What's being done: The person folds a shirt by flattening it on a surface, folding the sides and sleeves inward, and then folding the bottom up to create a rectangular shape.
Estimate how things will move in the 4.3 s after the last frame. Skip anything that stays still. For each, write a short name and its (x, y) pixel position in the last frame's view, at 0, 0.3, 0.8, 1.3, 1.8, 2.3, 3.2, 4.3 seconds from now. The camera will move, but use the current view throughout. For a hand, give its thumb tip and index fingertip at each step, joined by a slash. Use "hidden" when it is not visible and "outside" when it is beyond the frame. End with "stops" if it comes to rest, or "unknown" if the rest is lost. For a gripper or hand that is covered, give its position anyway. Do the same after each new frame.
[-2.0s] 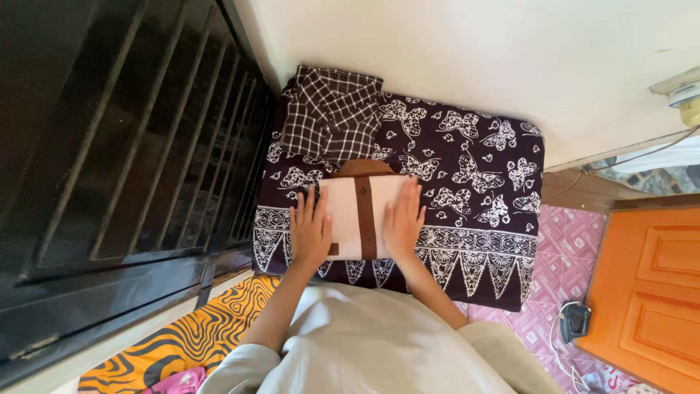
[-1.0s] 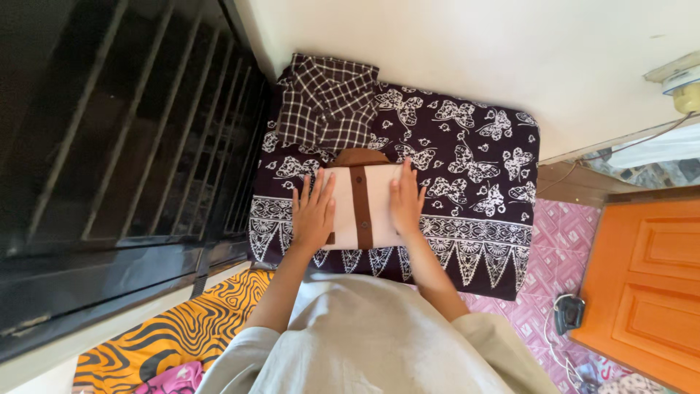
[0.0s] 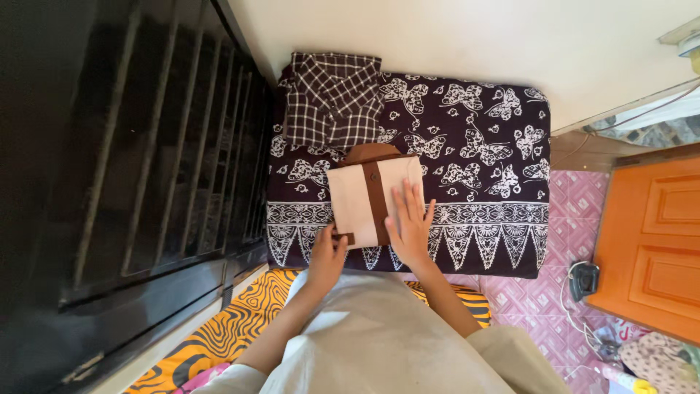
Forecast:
brown and cream collared shirt: (375, 198) (372, 202) (402, 183) (363, 219) (352, 223) (346, 223) stops
left hand: (343, 239)/(333, 225) (351, 235)/(349, 244) (373, 241)/(380, 252) (340, 249)/(340, 224) (329, 241)/(316, 222) (327, 190)/(308, 189) (332, 195)/(324, 184) (333, 173)/(326, 169)
right hand: (389, 215)/(396, 187) (354, 261)/(367, 222) (406, 213)/(418, 202) (398, 242)/(396, 227) (393, 237)/(398, 227) (315, 222)/(324, 206) (339, 188)/(337, 180) (350, 215)/(367, 196)

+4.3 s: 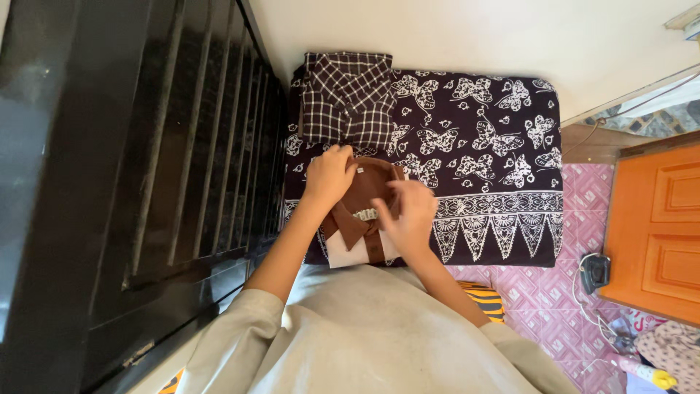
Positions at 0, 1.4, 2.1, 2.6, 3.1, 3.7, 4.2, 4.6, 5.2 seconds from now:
left hand: (355, 163)/(348, 159) (328, 183)/(327, 183) (339, 207)/(335, 186) (322, 202)/(316, 179) (340, 203)/(328, 177) (348, 222)/(325, 196) (345, 204)/(334, 179) (329, 196)/(319, 172) (332, 195)/(324, 173)
right hand: (377, 201)/(394, 182) (401, 175)/(404, 171) (404, 195)/(405, 179) (406, 189)/(406, 169) (397, 188)/(396, 168) (383, 222)/(395, 193) (396, 194)/(405, 168) (400, 179)/(396, 161) (399, 184)/(395, 166)

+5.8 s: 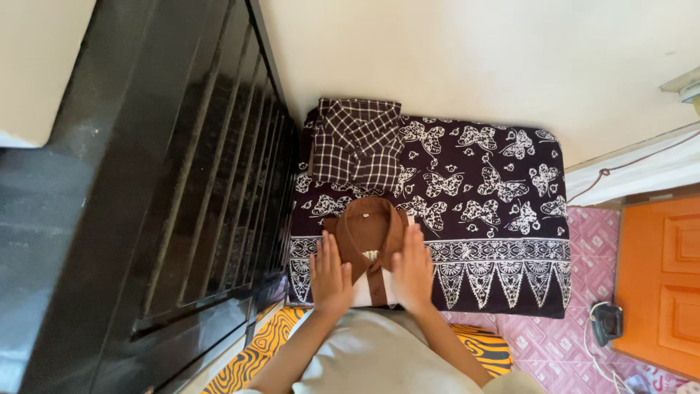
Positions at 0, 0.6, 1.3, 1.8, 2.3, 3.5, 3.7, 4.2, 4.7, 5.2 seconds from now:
brown and cream collared shirt: (371, 254) (371, 254) (371, 254) (364, 247) (367, 197) (350, 127) stops
left hand: (349, 264)/(329, 237) (353, 269)/(336, 240) (335, 238)/(321, 214) (332, 260)/(319, 249) (322, 200)/(325, 195) (307, 194)/(299, 185) (314, 245)/(297, 218) (316, 251)/(303, 222) (316, 255)/(304, 226) (320, 257)/(308, 231)
right hand: (395, 258)/(409, 230) (379, 266)/(391, 236) (389, 237)/(395, 212) (402, 245)/(412, 232) (416, 195)/(407, 188) (393, 188)/(404, 169) (408, 236)/(418, 214) (430, 258)/(434, 237) (433, 260)/(435, 240) (439, 266)/(442, 247)

